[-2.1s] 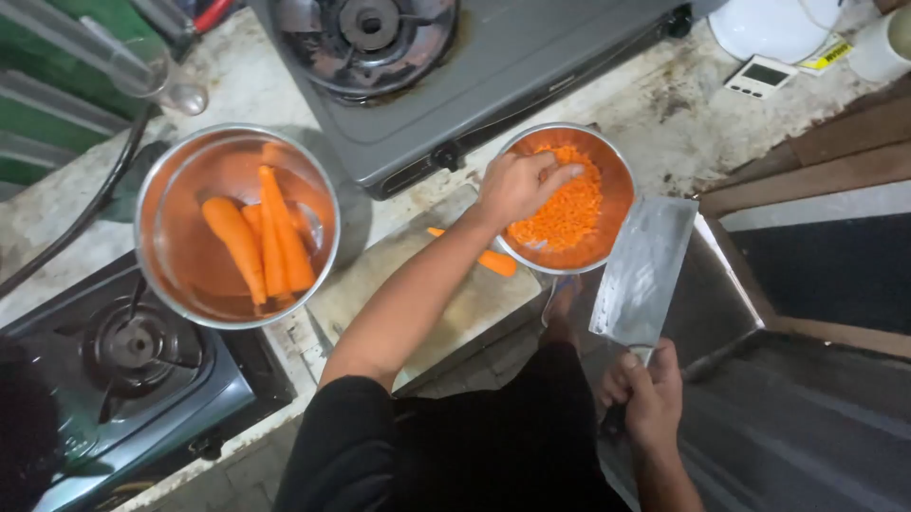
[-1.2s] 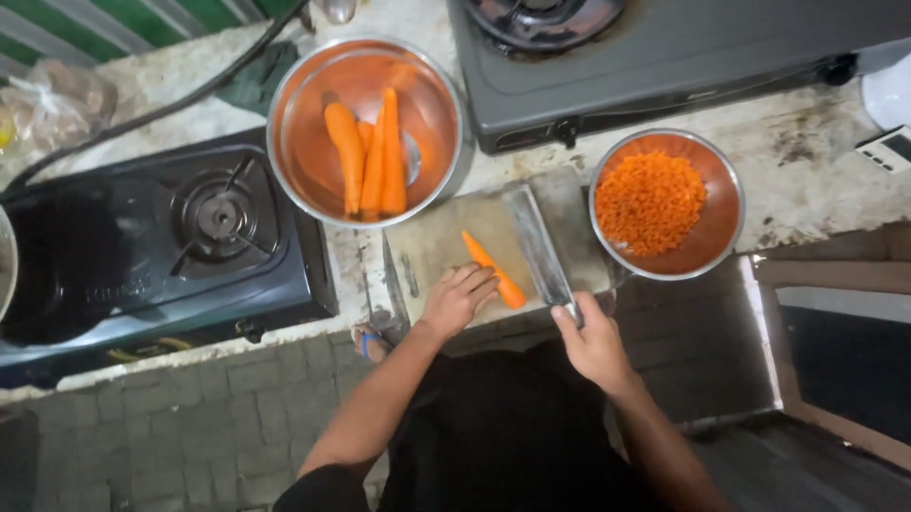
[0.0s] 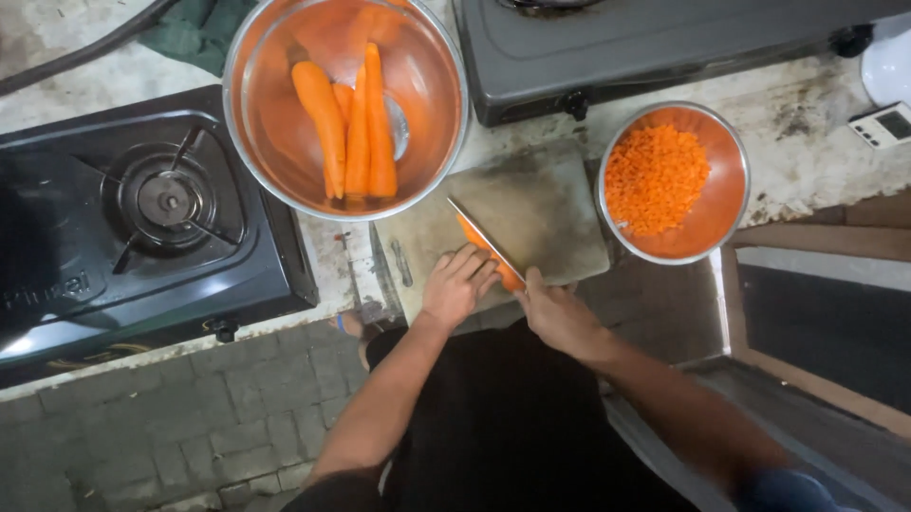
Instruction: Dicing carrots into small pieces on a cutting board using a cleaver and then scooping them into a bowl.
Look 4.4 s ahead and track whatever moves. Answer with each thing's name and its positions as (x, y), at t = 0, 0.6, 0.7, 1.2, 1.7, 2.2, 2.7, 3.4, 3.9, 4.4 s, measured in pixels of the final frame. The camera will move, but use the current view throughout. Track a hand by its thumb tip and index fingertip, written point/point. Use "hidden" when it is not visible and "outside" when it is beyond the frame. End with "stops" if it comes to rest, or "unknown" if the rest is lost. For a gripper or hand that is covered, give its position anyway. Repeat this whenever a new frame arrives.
steel cleaver: (491, 245) (517, 266) (516, 268) (510, 268) (492, 248) (516, 265) (509, 269) (499, 259) (581, 260) (568, 260)
slim carrot piece: (488, 253) (494, 258) (493, 257) (486, 250) (491, 256) (490, 257) (485, 253) (488, 259) (504, 265) (496, 264)
left hand: (501, 273)/(495, 265) (503, 277)/(496, 272) (502, 275)/(496, 271) (497, 266)/(492, 265) (497, 270)/(493, 268) (497, 273)/(491, 276) (496, 269)/(492, 269) (497, 275)/(492, 274) (516, 272)/(514, 262) (499, 276)/(496, 261)
right hand: (520, 291)/(532, 293) (545, 313)/(560, 318) (543, 314)/(558, 317) (537, 317)/(549, 312) (521, 294)/(533, 297) (543, 312)/(555, 316) (537, 317)/(549, 318) (526, 309)/(543, 305) (588, 311)/(599, 316) (576, 310)/(587, 311)

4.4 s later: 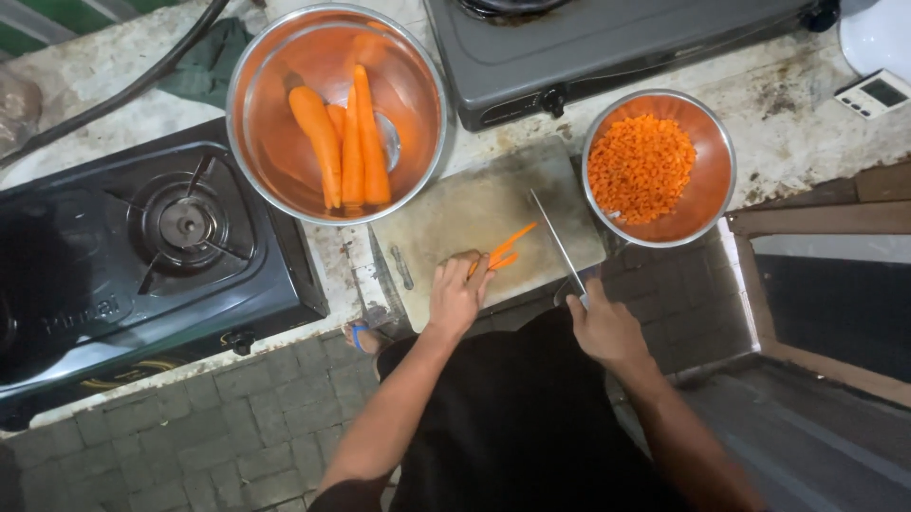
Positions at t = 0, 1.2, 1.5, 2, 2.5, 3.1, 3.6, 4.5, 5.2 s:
steel cleaver: (561, 250) (516, 260) (500, 239) (484, 227) (496, 234) (490, 228) (484, 223) (480, 222) (495, 242)
right hand: (572, 298)/(585, 300) (537, 308)/(550, 310) (519, 286)/(535, 278) (507, 273)/(522, 268) (520, 284)/(536, 281) (505, 271)/(528, 256) (503, 270)/(521, 267) (499, 269)/(517, 257) (517, 284)/(534, 288)

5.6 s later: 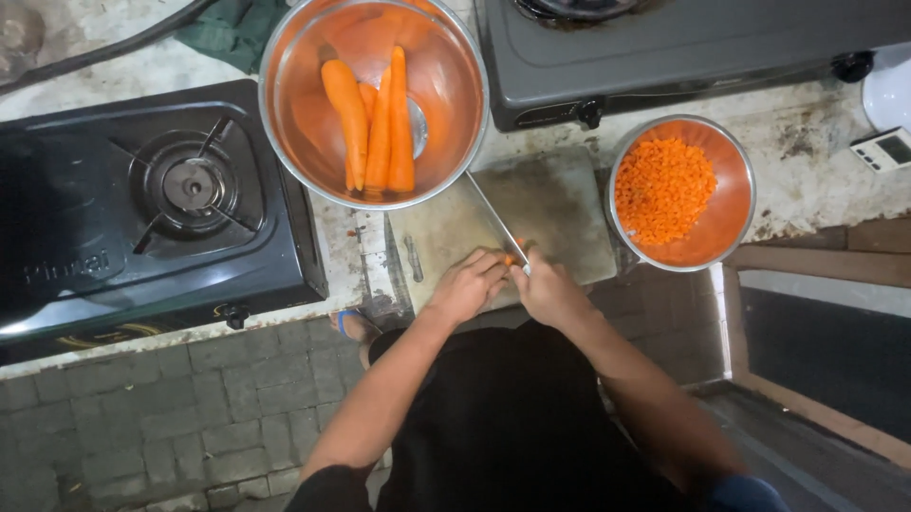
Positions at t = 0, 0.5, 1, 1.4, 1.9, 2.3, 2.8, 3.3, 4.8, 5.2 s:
steel cleaver: (501, 225) (513, 244) (506, 228) (507, 243) (503, 233) (506, 246) (499, 230) (500, 241) (513, 236) (504, 243)
right hand: (513, 269)/(528, 270) (534, 292)/(546, 294) (524, 275)/(536, 273) (525, 290)/(539, 291) (520, 283)/(535, 277) (527, 295)/(540, 300) (515, 282)/(529, 274) (525, 289)/(538, 289) (542, 280)/(557, 287) (531, 288)/(541, 290)

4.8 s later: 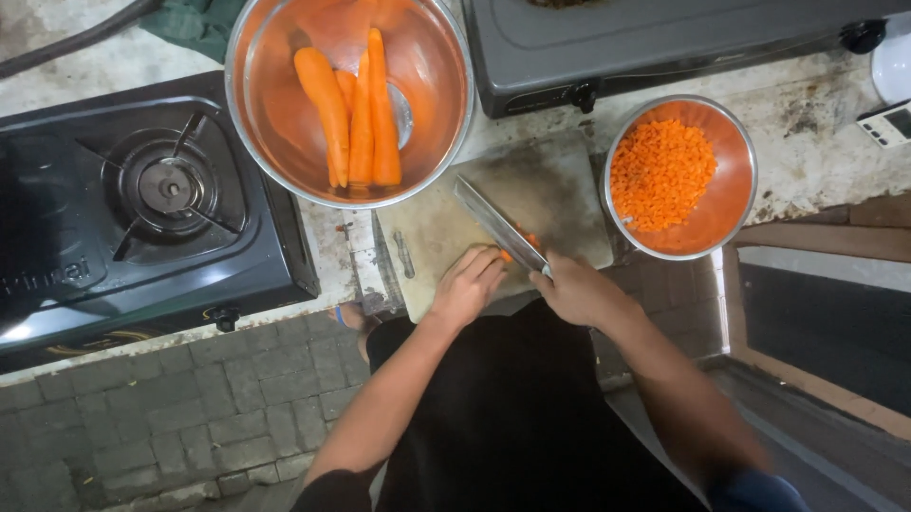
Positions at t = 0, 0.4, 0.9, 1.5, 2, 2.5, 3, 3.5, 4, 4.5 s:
steel cleaver: (505, 230) (497, 236) (498, 230) (489, 224) (499, 239) (487, 220) (496, 237) (482, 220) (497, 242) (483, 222)
left hand: (506, 268)/(505, 263) (498, 263)/(498, 262) (498, 263)/(501, 262) (500, 263)/(501, 263) (491, 265)/(493, 264) (491, 263)/(494, 261) (495, 266)/(494, 263) (494, 263)/(494, 263) (490, 266)/(489, 266) (487, 267)/(490, 265)
right hand: (536, 275)/(552, 282) (526, 281)/(536, 283) (525, 276)/(538, 277) (513, 269)/(527, 267) (522, 286)/(538, 291) (508, 263)/(523, 254) (526, 282)/(541, 286) (504, 267)/(519, 260) (521, 288)/(534, 290) (501, 269)/(517, 262)

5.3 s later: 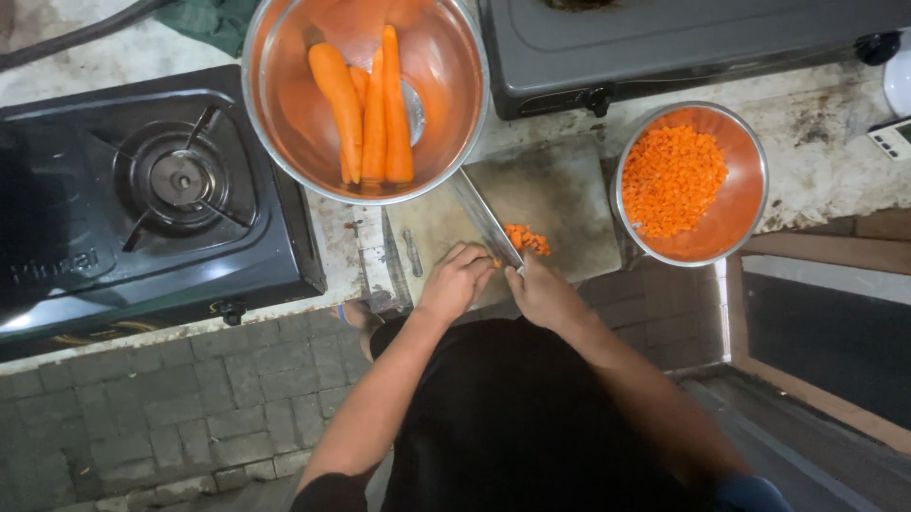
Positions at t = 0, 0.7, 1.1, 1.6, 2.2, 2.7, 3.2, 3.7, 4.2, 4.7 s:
steel cleaver: (490, 222) (492, 228) (531, 239) (517, 252) (591, 285) (539, 243) (523, 242) (668, 229) (738, 327) (768, 277)
slim carrot piece: (497, 262) (521, 245) (521, 245) (527, 244) (532, 243) (526, 236) (521, 229) (676, 203) hidden hidden
left hand: (494, 266)/(493, 265) (493, 264)/(488, 265) (499, 243)/(495, 244) (581, 311)/(588, 273) (527, 245)/(506, 205) (559, 238)/(520, 195) (539, 226)/(508, 190) (706, 204)/(701, 155) (761, 136)/(728, 172) (521, 128)/(527, 113)
right hand: (504, 269)/(520, 267) (509, 277)/(524, 278) (574, 298)/(581, 287) (575, 309)/(589, 306) (632, 347)/(623, 326) (567, 302)/(556, 280) (533, 297)/(525, 276) (637, 298)/(632, 290) (706, 393)/(700, 396) (710, 354)/(723, 354)

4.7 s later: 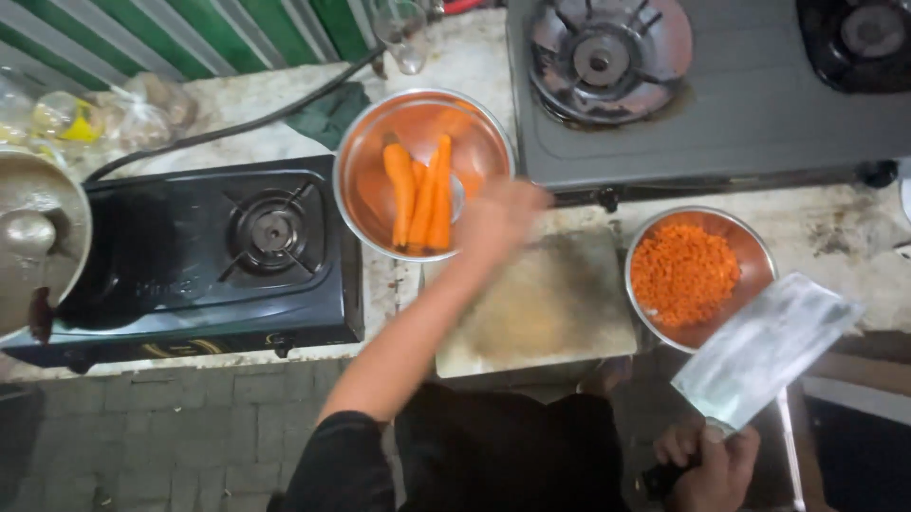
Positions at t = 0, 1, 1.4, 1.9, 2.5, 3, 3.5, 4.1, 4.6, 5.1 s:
steel cleaver: (762, 356) (581, 326) (544, 334) (524, 330) (515, 315) (570, 325) (653, 321) (627, 339) (621, 335) (633, 341)
thick tapered carrot: (401, 188) (519, 313) (524, 312) (520, 308) (536, 300) (536, 300) (546, 313) (405, 175) (390, 193) (390, 193)
pointed carrot half: hidden hidden hidden hidden hidden (494, 302) (529, 287) (380, 161) (376, 173) (376, 173)
long peeled carrot: (441, 206) (441, 206) (441, 206) (441, 206) (441, 206) (441, 206) (441, 206) (441, 206) (435, 212) (489, 208)
left hand: (538, 210)/(544, 200) (509, 331)/(509, 310) (518, 332)/(516, 317) (515, 327)/(513, 310) (514, 318)/(512, 306) (507, 303)/(497, 276) (551, 334)/(544, 289) (415, 191)/(398, 161) (442, 199)/(445, 189) (463, 256)/(473, 244)
right hand: (709, 429)/(722, 430) (595, 386)/(604, 381) (567, 387)/(573, 385) (548, 380)/(559, 388) (538, 362)/(552, 366) (579, 370)/(593, 370) (630, 381)/(628, 389) (609, 402)/(612, 409) (601, 398)/(604, 407) (613, 402)/(605, 402)

